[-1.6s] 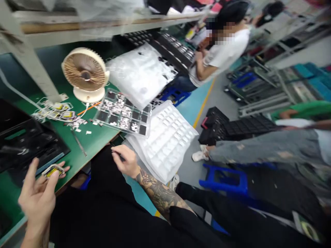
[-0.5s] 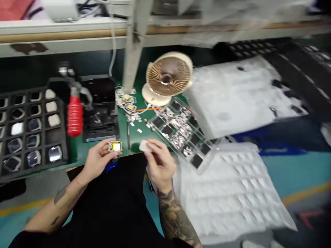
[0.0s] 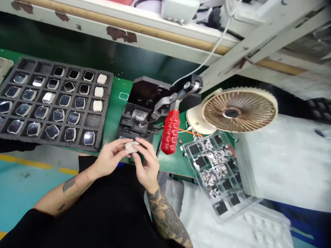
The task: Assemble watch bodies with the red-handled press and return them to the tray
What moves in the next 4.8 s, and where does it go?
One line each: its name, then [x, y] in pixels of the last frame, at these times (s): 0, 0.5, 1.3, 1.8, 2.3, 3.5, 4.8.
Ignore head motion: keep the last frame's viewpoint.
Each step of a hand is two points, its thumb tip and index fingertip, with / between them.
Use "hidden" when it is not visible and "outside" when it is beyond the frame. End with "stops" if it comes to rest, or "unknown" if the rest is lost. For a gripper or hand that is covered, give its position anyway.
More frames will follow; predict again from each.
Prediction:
red-handled press lever: [170, 132] [170, 132] [232, 144] [263, 18] [263, 18] hidden [162, 133]
black tweezers: [160, 147] [160, 147] [160, 147] [160, 147] hidden hidden [158, 161]
square watch body: [131, 149] [133, 150] [124, 145] [125, 147] hidden hidden hidden
square watch body: hidden hidden hidden hidden [154, 143] [95, 121] [95, 121]
square watch body: [89, 138] [89, 138] [89, 138] [89, 138] [89, 138] [91, 137] [134, 145]
white watch back cover: [131, 147] [133, 149] [124, 144] [125, 146] hidden hidden hidden
left hand: [130, 151]/[134, 142] [128, 152]/[135, 147] [130, 152]/[125, 142] [125, 153]/[128, 142] [132, 135]/[138, 131] [92, 139]/[88, 135] [136, 146]/[137, 138]
right hand: [135, 153]/[134, 145] [138, 150]/[135, 148] [211, 165]/[191, 99] [137, 136]/[133, 127] [154, 149]/[154, 137] unknown

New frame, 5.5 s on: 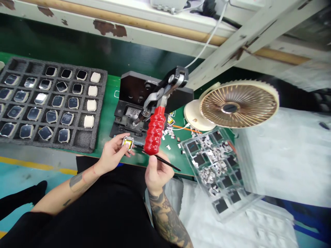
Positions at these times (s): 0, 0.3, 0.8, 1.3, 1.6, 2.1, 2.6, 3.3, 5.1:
black tweezers: [165, 162] [162, 155] [202, 104] [153, 144] stops
square watch body: [128, 143] [127, 141] [129, 146] [129, 144] [132, 145] [132, 152] [129, 150] [126, 145] [127, 145]
left hand: [132, 147]/[131, 138] [126, 142]/[128, 135] [129, 145]/[130, 137] [129, 146]/[128, 135] [129, 146]/[126, 140] [134, 155]/[136, 154] [134, 153]/[135, 151] [127, 147]/[122, 140] [133, 151]/[128, 134]
right hand: [150, 155]/[148, 150] [151, 153]/[147, 150] [200, 105]/[194, 102] [155, 154]/[158, 144] [169, 147]/[164, 144] [144, 149]/[143, 147] [136, 148]/[134, 147] [158, 156]/[165, 145] [253, 214]/[249, 212]

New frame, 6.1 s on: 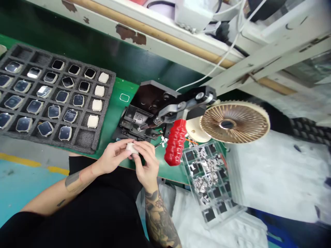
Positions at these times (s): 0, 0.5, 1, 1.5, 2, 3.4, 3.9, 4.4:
red-handled press lever: [175, 143] [175, 143] [166, 143] [225, 52] [225, 52] [174, 141] stops
black tweezers: [159, 144] [159, 144] [159, 144] [159, 144] [159, 144] [159, 144] [145, 153] [184, 173]
square watch body: hidden hidden hidden hidden [142, 143] [85, 137] stops
square watch body: [131, 149] [132, 151] [133, 149] [123, 154] [132, 134] hidden hidden hidden
square watch body: [65, 133] [65, 133] [65, 133] [65, 133] [65, 133] [64, 131] [65, 132] [126, 146]
white watch back cover: [132, 147] [133, 150] [133, 148] [123, 154] [132, 134] hidden hidden hidden
left hand: [132, 151]/[136, 141] [130, 152]/[134, 149] [134, 155]/[136, 145] [121, 159]/[127, 148] [126, 138]/[133, 131] [69, 135]/[63, 127] [70, 135]/[69, 129] [127, 151]/[127, 138]
right hand: [135, 153]/[133, 146] [137, 152]/[136, 151] [167, 140]/[166, 120] [136, 144]/[133, 132] [145, 149]/[143, 137] [147, 136]/[163, 142] [159, 154]/[153, 146] [168, 167]/[183, 167]

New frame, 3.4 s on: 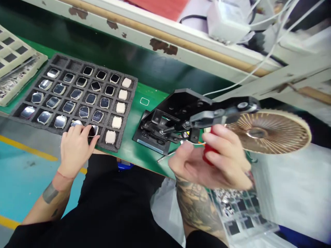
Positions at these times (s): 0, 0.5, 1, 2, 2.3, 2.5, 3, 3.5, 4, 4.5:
black tweezers: [165, 156] [165, 158] [211, 182] [167, 162] [168, 162] [167, 155] [173, 160] [236, 124] [176, 151] [174, 154]
square watch body: [93, 131] [98, 132] [150, 149] [148, 151] [148, 151] [148, 151] [148, 149] [147, 151] [156, 156] [158, 157]
left hand: [96, 135]/[90, 127] [100, 135]/[99, 129] [152, 154]/[149, 141] [152, 153]/[151, 149] [152, 153]/[151, 148] [151, 154]/[150, 144] [149, 149]/[148, 140] [149, 152]/[146, 141] [155, 158]/[152, 150] [156, 160]/[152, 152]
right hand: [184, 141]/[206, 148] [181, 159]/[173, 151] [193, 174]/[211, 175] [155, 156]/[156, 153] [156, 155]/[157, 153] [157, 154]/[156, 154] [163, 156]/[164, 155] [230, 125]/[226, 122] [171, 162]/[177, 153] [222, 180]/[216, 179]

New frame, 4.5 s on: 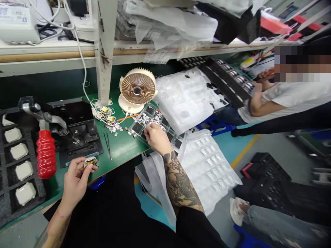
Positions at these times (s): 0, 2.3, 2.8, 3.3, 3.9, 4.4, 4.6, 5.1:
red-handled press lever: [46, 154] [46, 154] [46, 154] [46, 154] [46, 154] [60, 97] [12, 60] [12, 60]
square watch body: [90, 162] hidden [94, 162] [76, 170] [75, 171] [84, 177] [74, 181] [64, 172]
white watch back cover: hidden hidden [119, 155] [75, 166] [74, 169] [84, 176] [74, 181] [64, 172]
right hand: [148, 133]/[145, 135] [211, 146]/[211, 148] [123, 159]/[119, 154] [84, 168]/[80, 157] [80, 164]/[78, 162] [36, 150]/[50, 106] [73, 157]/[64, 146] [84, 150]/[74, 146]

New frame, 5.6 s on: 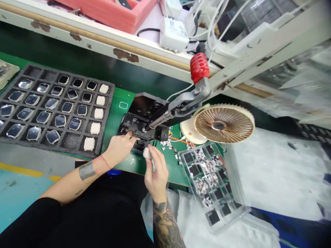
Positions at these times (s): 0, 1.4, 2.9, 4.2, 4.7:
red-handled press lever: [199, 68] hidden [155, 142] stops
black tweezers: [152, 151] [152, 151] [161, 168] [177, 166] [196, 125]
square watch body: [147, 153] hidden [71, 140] stops
square watch body: [75, 124] [77, 122] [132, 152] [129, 149] [133, 153]
left hand: [130, 141]/[135, 139] [81, 125]/[72, 122] [136, 154]/[136, 146] [132, 150]/[132, 144] [134, 152]/[133, 145]

